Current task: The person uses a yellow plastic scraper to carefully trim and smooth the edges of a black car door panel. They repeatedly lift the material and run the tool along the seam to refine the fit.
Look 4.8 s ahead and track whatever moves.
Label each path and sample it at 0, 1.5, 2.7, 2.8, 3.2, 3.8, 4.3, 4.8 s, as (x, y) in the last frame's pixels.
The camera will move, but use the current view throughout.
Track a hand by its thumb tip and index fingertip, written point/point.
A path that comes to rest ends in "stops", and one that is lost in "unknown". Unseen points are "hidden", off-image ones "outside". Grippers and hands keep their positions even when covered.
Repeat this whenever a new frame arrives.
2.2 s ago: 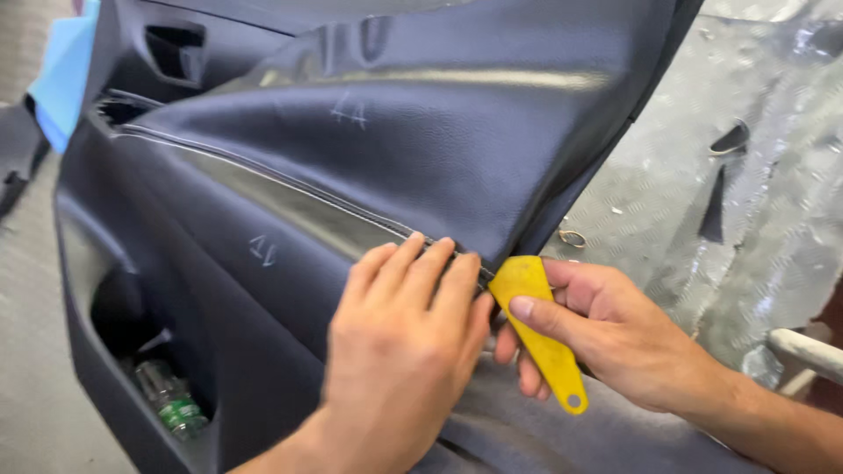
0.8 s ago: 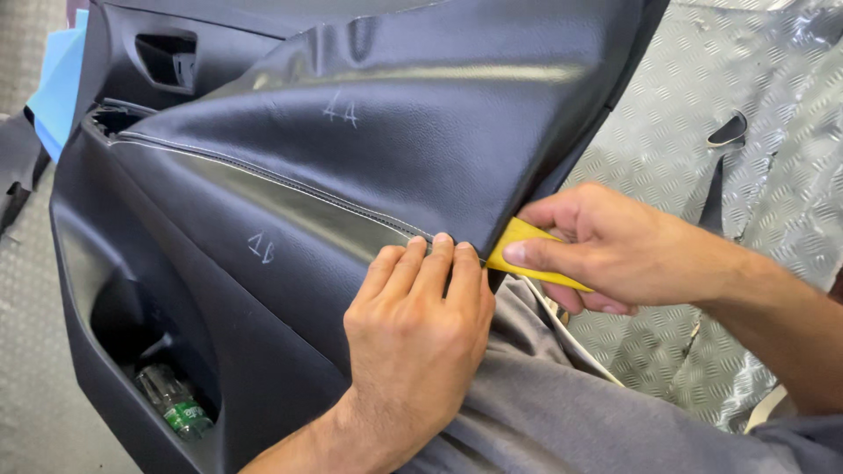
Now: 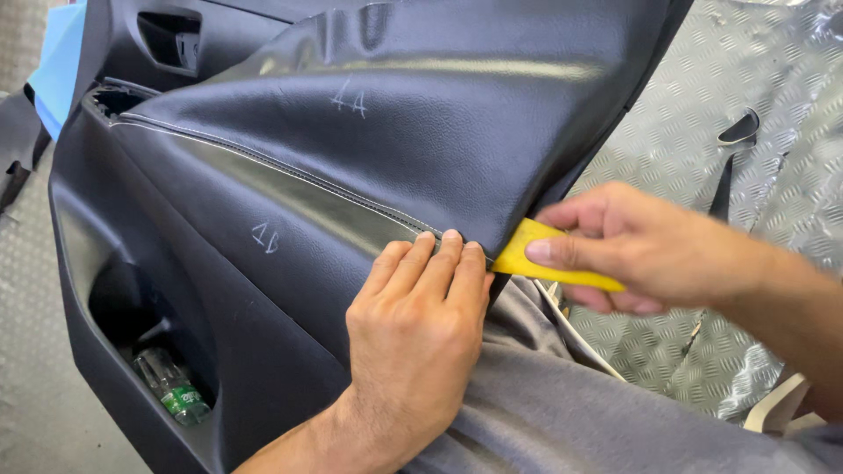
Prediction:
yellow plastic scraper: (553, 258) (558, 283) (536, 290) (535, 291) (530, 300) (554, 295) (537, 275) (526, 278)
left hand: (488, 277)/(472, 241) (478, 292)/(466, 248) (477, 286)/(465, 264) (477, 286)/(465, 265) (478, 286)/(465, 276) (476, 277)/(465, 273) (474, 274)/(467, 270) (487, 289)/(469, 273)
right hand: (530, 247)/(523, 268) (555, 285)/(554, 295) (528, 280)/(514, 291) (529, 280)/(513, 290) (520, 280)/(503, 291) (542, 285)/(527, 296) (525, 264)/(509, 277) (512, 266)/(505, 285)

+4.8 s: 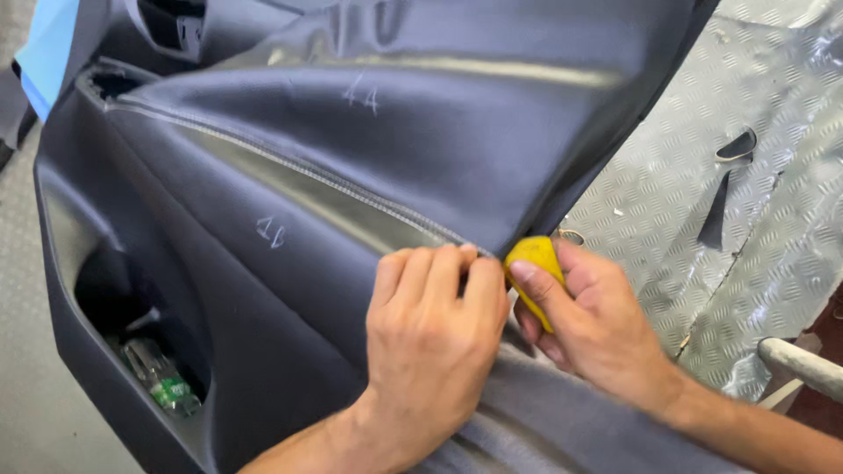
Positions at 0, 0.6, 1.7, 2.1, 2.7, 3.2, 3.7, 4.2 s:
yellow plastic scraper: (537, 279) (561, 301) (542, 288) (547, 288) (553, 290) (557, 303) (538, 293) (534, 292)
left hand: (504, 287)/(487, 270) (510, 290)/(489, 284) (486, 294)/(488, 283) (500, 287)/(494, 279) (496, 315)/(492, 293) (497, 308)/(492, 285) (490, 300)/(488, 284) (493, 300)/(488, 290)
right hand: (524, 267)/(515, 285) (539, 278)/(532, 293) (539, 274)/(518, 280) (532, 272)/(516, 283) (539, 279)/(526, 294) (549, 288)/(531, 297) (535, 279)/(514, 287) (524, 280)/(513, 289)

